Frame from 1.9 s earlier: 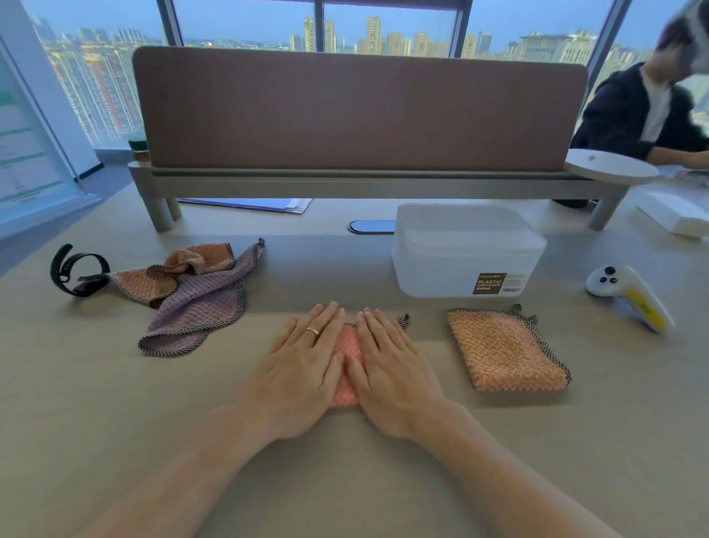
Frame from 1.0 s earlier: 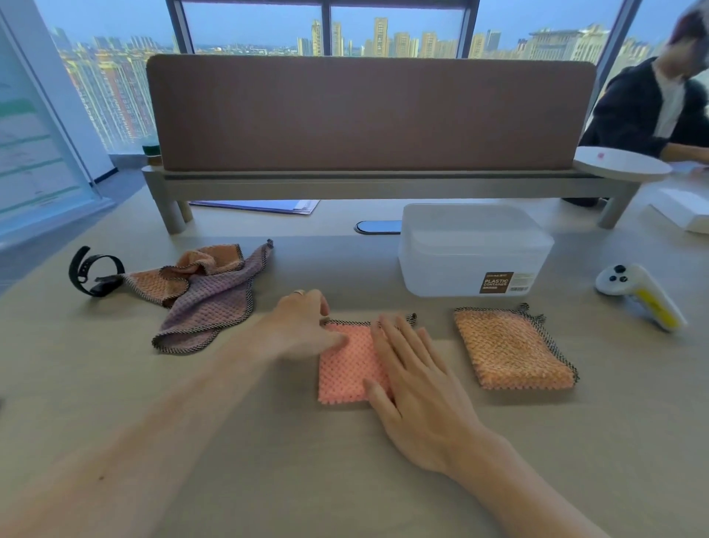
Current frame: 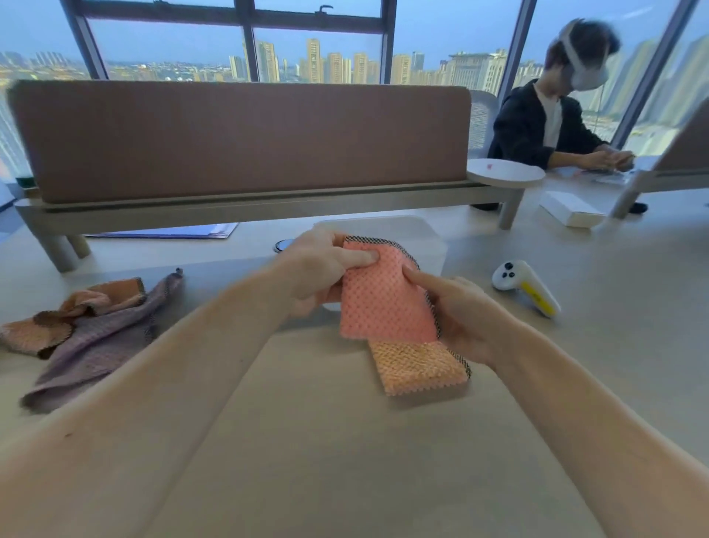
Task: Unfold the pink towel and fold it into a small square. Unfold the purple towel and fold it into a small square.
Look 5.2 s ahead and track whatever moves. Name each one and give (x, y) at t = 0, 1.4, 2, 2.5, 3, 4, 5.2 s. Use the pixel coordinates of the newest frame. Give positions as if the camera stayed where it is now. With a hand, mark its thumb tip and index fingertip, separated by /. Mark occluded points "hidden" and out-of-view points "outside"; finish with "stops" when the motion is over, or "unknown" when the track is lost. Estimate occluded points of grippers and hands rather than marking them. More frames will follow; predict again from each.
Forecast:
pink towel: (385, 294) (406, 349) stops
purple towel: (97, 346) (97, 346) (109, 285) (196, 378) (184, 417) (197, 380) (221, 428)
left hand: (377, 254)/(377, 251) (200, 304)/(203, 295) (115, 247)/(126, 256) (168, 344)/(146, 317) (188, 330)/(191, 333) (80, 335)/(78, 332) (206, 377)/(198, 334)

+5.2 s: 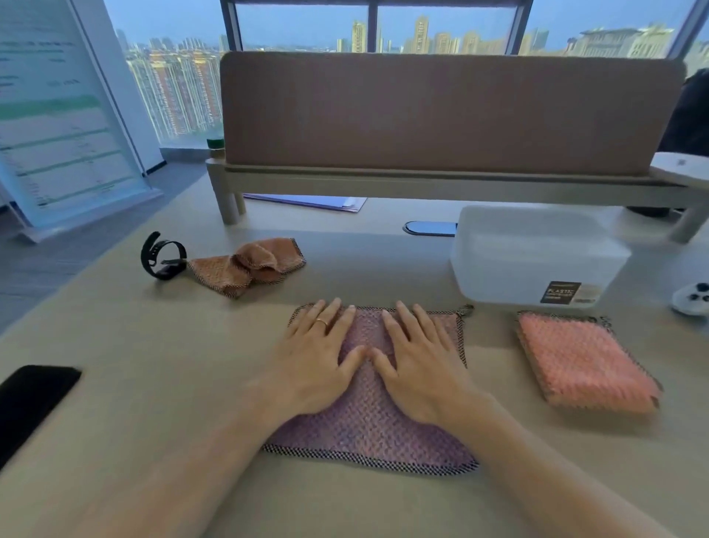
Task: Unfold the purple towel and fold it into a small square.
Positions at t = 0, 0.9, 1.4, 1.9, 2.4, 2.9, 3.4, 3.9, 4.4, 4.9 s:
purple towel: (371, 390) (376, 389) (376, 388) (377, 347) (373, 342) (372, 341) (372, 341) (372, 338) (421, 342) (434, 352)
left hand: (365, 340)/(352, 298) (289, 467)/(296, 435) (270, 428)/(289, 416) (287, 325)/(288, 337) (305, 314)/(296, 319) (312, 300)/(303, 282) (321, 327)/(306, 292) (323, 315)/(318, 318) (454, 303)/(443, 298) (463, 325)/(448, 309)
right hand: (371, 344)/(383, 303) (484, 470)/(471, 449) (488, 445)/(478, 439) (485, 337)/(477, 337) (444, 313)/(443, 311) (434, 300)/(439, 281) (420, 338)/(452, 302) (353, 346)/(384, 304) (483, 309)/(487, 308) (469, 354)/(485, 327)

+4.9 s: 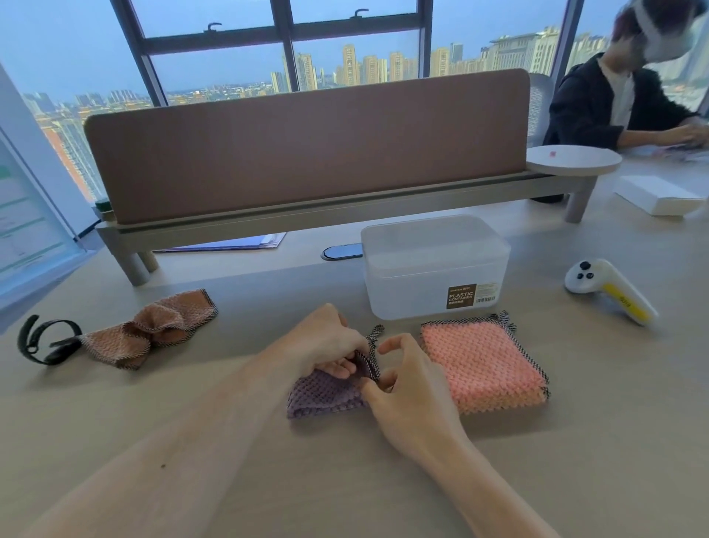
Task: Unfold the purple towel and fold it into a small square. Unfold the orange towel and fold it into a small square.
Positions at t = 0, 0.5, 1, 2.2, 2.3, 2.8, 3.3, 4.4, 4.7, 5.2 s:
purple towel: (332, 388) (325, 381) (325, 381) (517, 311) (521, 311) (492, 352) (496, 351) (440, 363) stops
orange towel: (151, 327) (151, 327) (151, 327) (151, 327) (151, 327) (151, 327) (151, 327) (157, 326) (216, 353) (269, 327)
left hand: (368, 350)/(352, 336) (355, 312)/(339, 302) (268, 376)/(267, 350) (487, 285)/(451, 264) (493, 283)/(457, 261) (450, 337)/(416, 321) (452, 331)/(421, 319) (159, 347)/(159, 332) (218, 311)/(220, 318) (165, 278)/(173, 283)
right hand: (366, 382)/(379, 351) (367, 373)/(385, 352) (321, 372)/(334, 326) (516, 291)/(498, 298) (516, 294)/(512, 290) (488, 322)/(506, 266) (502, 326)/(518, 268) (402, 346)/(398, 297) (249, 334)/(261, 280) (309, 263)/(321, 283)

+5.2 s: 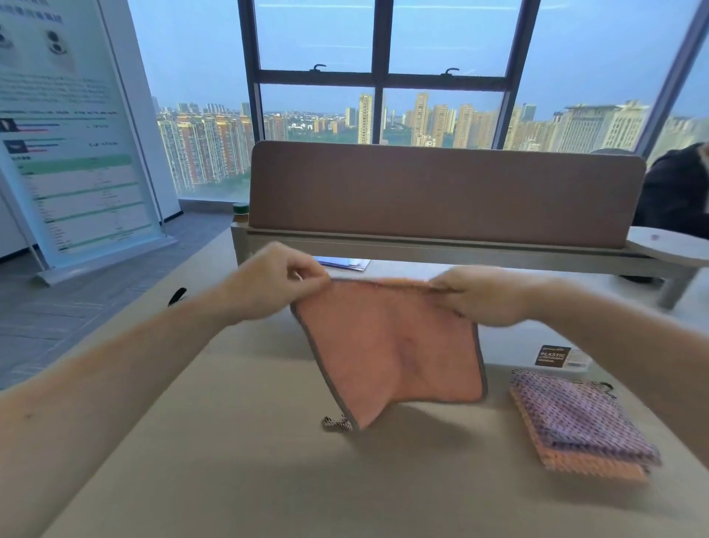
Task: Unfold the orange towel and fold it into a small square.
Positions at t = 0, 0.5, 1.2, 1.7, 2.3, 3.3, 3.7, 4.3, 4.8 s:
orange towel: (390, 344) (404, 270) (385, 328) (371, 400) (366, 410) (366, 447) (370, 456) (368, 436) (371, 438)
left hand: (323, 284)/(329, 290) (308, 201)/(306, 209) (436, 378)/(458, 382) (335, 443)/(335, 422) (337, 379)/(332, 340) (268, 511)/(286, 503) (298, 455)/(307, 447) (307, 395)/(310, 393) (306, 400)/(311, 400)
right hand: (440, 297)/(449, 316) (483, 197)/(474, 211) (480, 287)/(461, 292) (425, 442)/(409, 391) (405, 388)/(423, 351) (473, 502)/(459, 502) (466, 457)/(462, 457) (437, 398)/(435, 398) (440, 403)/(438, 399)

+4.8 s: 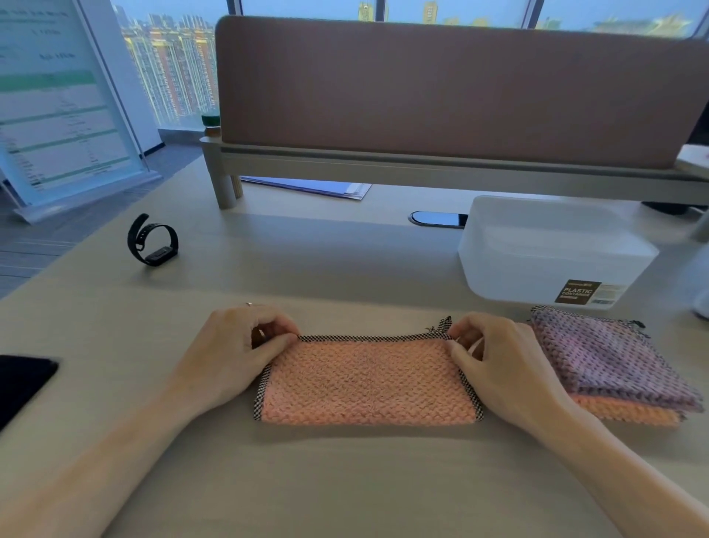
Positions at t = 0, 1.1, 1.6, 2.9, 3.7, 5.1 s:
orange towel: (368, 380) (348, 378) (378, 366) (433, 377) (417, 361) (614, 349)
left hand: (293, 340)/(299, 340) (293, 356)/(281, 329) (355, 302)/(341, 298) (442, 393)/(427, 329) (426, 327)/(427, 327) (588, 309)/(555, 276)
right hand: (448, 343)/(445, 339) (396, 374)/(436, 300) (343, 405)/(373, 332) (448, 365)/(446, 316) (433, 366)/(437, 317) (630, 322)/(649, 278)

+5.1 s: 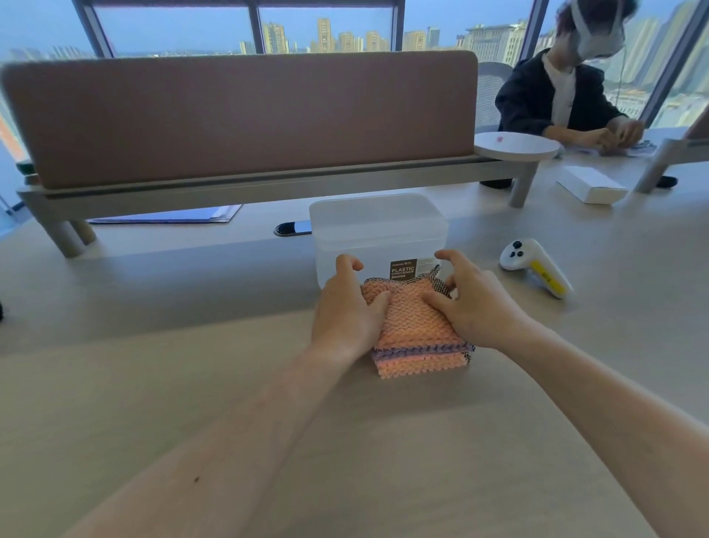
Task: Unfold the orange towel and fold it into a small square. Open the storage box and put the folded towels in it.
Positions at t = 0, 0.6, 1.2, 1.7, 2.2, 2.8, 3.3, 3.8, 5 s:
pink towel: (421, 362) (421, 362) (421, 362) (421, 362) (421, 362) (418, 364) (416, 366) (366, 282) hidden
purple towel: (419, 351) (419, 351) (419, 351) (419, 351) (419, 351) (411, 353) (406, 354) (355, 261) hidden
orange towel: (412, 314) (400, 320) (400, 320) (400, 320) (400, 320) (405, 313) (415, 315) (361, 213) (228, 335)
light orange folded towel: (422, 371) (422, 371) (422, 371) (422, 371) (422, 371) (420, 372) (419, 373) (367, 292) hidden
translucent plastic storage box with hinged lid: (379, 242) (379, 242) (311, 281) (227, 330) (253, 335) (232, 341) stops
left hand: (389, 285)/(363, 262) (294, 220)/(303, 221) unknown
right hand: (422, 289)/(436, 249) (436, 195)/(435, 208) unknown

